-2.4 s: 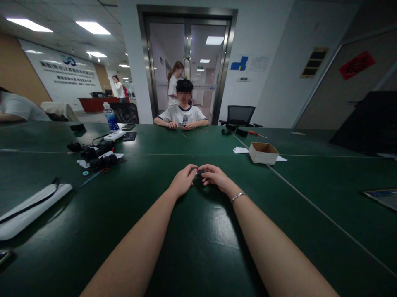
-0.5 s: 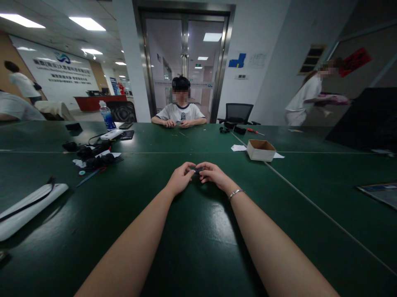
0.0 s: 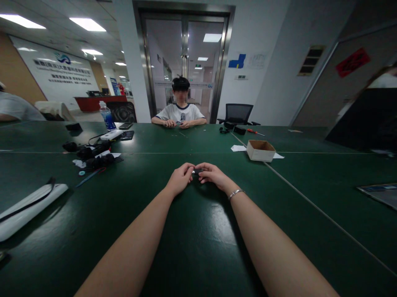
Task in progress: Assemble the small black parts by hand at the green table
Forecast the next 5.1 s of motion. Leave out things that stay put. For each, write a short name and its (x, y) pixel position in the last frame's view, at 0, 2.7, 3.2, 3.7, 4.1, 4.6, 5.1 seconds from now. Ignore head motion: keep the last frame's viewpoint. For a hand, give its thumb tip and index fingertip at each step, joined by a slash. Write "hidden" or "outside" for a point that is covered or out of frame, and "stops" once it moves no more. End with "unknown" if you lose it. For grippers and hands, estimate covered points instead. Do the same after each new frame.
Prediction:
small black plastic part: (197, 172) (106, 222) (184, 158) (194, 168) (192, 166) (197, 167) (197, 168)
left hand: (193, 168)/(196, 169) (102, 218)/(113, 214) (179, 157)/(183, 161) (192, 163)/(193, 166) stops

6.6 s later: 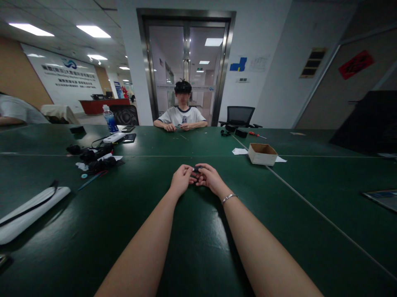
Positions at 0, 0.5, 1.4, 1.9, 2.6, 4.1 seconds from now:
right hand: (199, 170)/(196, 166) (199, 170)/(196, 166) (199, 170)/(196, 166) (198, 170)/(196, 166) (198, 170)/(195, 166) (199, 161)/(199, 174)

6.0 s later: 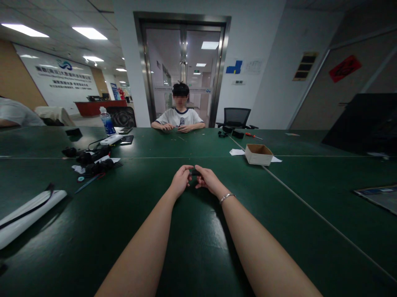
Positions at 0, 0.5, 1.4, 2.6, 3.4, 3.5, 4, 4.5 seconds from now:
right hand: (194, 166)/(194, 173) (194, 166)/(193, 173) (193, 170)/(194, 172) (195, 173)/(194, 170) stops

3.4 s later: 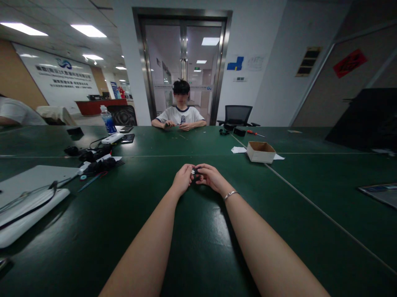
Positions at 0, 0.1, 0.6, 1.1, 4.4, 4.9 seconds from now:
small black plastic part: (196, 173) (196, 173) (196, 173) (196, 174) (286, 208) (201, 171)
right hand: (197, 170)/(196, 168) (197, 170)/(196, 168) (197, 171)/(196, 168) (198, 171)/(196, 168) (279, 215)/(275, 209) (199, 177)/(199, 175)

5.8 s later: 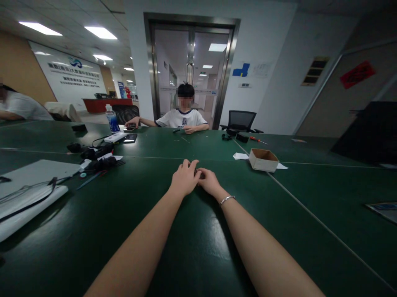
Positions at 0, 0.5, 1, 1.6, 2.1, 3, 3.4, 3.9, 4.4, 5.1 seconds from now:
left hand: (199, 171)/(199, 164) (190, 171)/(190, 173) (192, 174)/(192, 172) (192, 174)/(192, 172) (191, 173)/(192, 172) (191, 170)/(191, 173) (191, 170)/(190, 175) (194, 173)/(192, 172) stops
right hand: (195, 179)/(194, 175) (195, 179)/(194, 174) (199, 176)/(194, 170) (199, 173)/(197, 169) (199, 174)/(197, 168) (198, 175)/(197, 168) (197, 174)/(197, 168) (197, 169)/(197, 172) (198, 168)/(198, 173) (197, 173)/(198, 171)

